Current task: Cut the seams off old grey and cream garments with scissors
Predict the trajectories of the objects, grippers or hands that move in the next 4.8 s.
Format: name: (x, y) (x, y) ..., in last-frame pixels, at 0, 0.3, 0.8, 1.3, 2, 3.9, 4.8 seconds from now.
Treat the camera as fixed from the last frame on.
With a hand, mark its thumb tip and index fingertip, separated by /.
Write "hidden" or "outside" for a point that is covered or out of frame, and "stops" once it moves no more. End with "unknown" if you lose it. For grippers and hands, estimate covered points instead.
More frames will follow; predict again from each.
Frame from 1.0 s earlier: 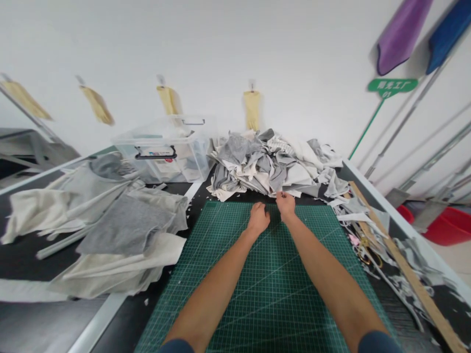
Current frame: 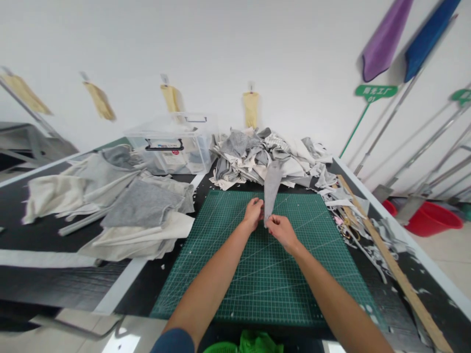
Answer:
grey garment piece with white seams: (272, 188) (265, 211) (264, 231) (262, 234) (270, 238) (274, 231) (260, 238)
small black thread scissors: hidden hidden hidden hidden (284, 221) (309, 217) (268, 256)
left hand: (262, 202)/(261, 199) (261, 214)/(259, 204) (255, 224)/(259, 221) (252, 220)/(254, 217) (257, 214)/(257, 207) (242, 208)/(244, 212) (237, 210)/(237, 209)
right hand: (267, 224)/(270, 231) (268, 237)/(270, 250) (270, 224)/(271, 226) (274, 218)/(274, 223) (277, 219)/(280, 217) (302, 213)/(309, 210) (259, 258)/(258, 263)

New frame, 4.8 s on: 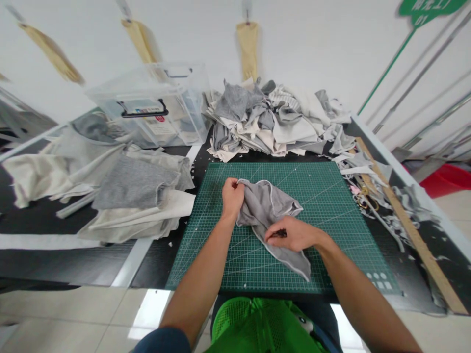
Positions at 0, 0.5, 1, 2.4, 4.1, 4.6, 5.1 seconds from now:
grey garment piece with white seams: (269, 214) (269, 220) (272, 218) (278, 231) stops
small black thread scissors: (280, 233) (281, 208) (326, 188) (302, 196) (280, 183) (291, 193) (288, 194)
left hand: (241, 184)/(241, 182) (239, 191)/(239, 183) (230, 189)/(234, 183) (246, 190)/(250, 190) (252, 193)/(252, 193) (254, 190)/(252, 186) (251, 186)/(248, 181)
right hand: (270, 236)/(269, 240) (276, 210)/(279, 212) (318, 185)/(327, 178) (299, 198)/(298, 193) (278, 184)/(275, 181) (280, 188)/(284, 187) (278, 196)/(280, 196)

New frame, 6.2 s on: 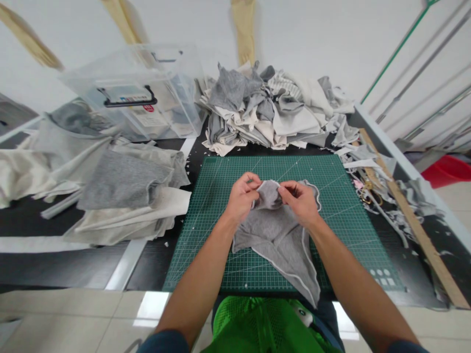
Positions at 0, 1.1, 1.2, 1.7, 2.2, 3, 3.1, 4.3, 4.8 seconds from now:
small black thread scissors: (291, 191) (280, 189) (282, 189) (282, 188) (276, 187) (275, 189) (276, 187) (295, 187) (293, 189)
left hand: (261, 198)/(258, 184) (266, 183)/(265, 183) (266, 183)/(265, 183) (268, 187)/(266, 190) (270, 188)/(271, 187) (270, 188)/(271, 188) (270, 189)/(271, 188) (243, 190)/(247, 180) (271, 195)/(269, 193)
right hand: (279, 189)/(277, 188) (277, 191)/(276, 181) (278, 190)/(273, 182) (278, 191)/(273, 178) (275, 193)/(269, 182) (276, 193)/(269, 186) (277, 192)/(270, 186) (290, 187)/(289, 188) (279, 191)/(280, 192)

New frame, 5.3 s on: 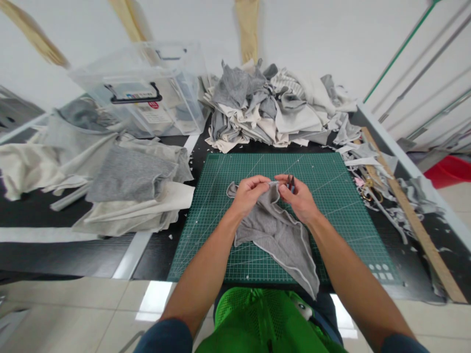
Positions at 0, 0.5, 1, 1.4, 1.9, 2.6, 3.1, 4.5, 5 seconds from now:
small black thread scissors: (291, 183) (296, 184) (288, 186) (296, 184) (294, 186) (281, 182) stops
left hand: (271, 186)/(272, 186) (270, 183)/(271, 187) (275, 186)/(272, 187) (270, 193)/(268, 189) (270, 183)/(262, 178) (271, 184)/(264, 176) stops
right hand: (279, 187)/(276, 181) (283, 183)/(280, 187) (273, 194)/(275, 185) (283, 184)/(282, 189) (280, 183)/(280, 184) (280, 187)/(277, 176) stops

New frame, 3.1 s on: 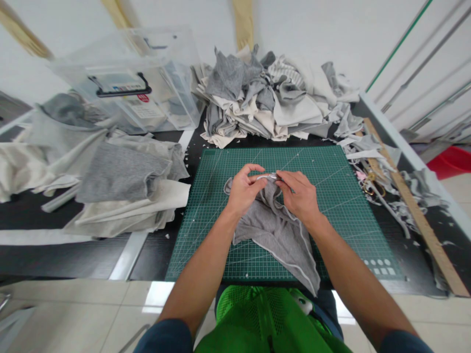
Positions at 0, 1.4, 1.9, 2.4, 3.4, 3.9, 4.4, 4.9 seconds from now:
small black thread scissors: (278, 177) (283, 178) (281, 180) (280, 179) (281, 180) (283, 180) (291, 179) (290, 181)

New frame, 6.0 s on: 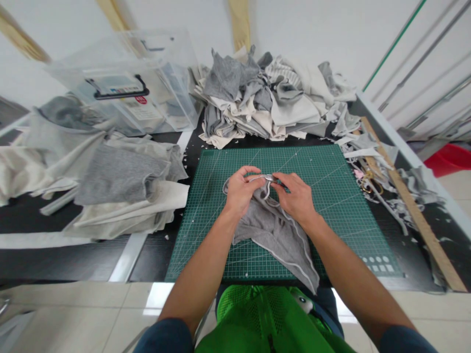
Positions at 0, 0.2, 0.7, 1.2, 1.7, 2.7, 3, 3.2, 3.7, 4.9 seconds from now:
small black thread scissors: (277, 181) (277, 181) (277, 182) (278, 182) (278, 181) (281, 181) (291, 176) (284, 183) (288, 179) (275, 182)
right hand: (275, 185)/(270, 177) (275, 185)/(270, 178) (274, 185)/(271, 178) (276, 185)/(271, 179) (275, 185)/(272, 178) (279, 182)/(275, 177) (279, 177)/(282, 174) (272, 183)/(274, 182) (277, 179)/(275, 178) (274, 187)/(268, 174)

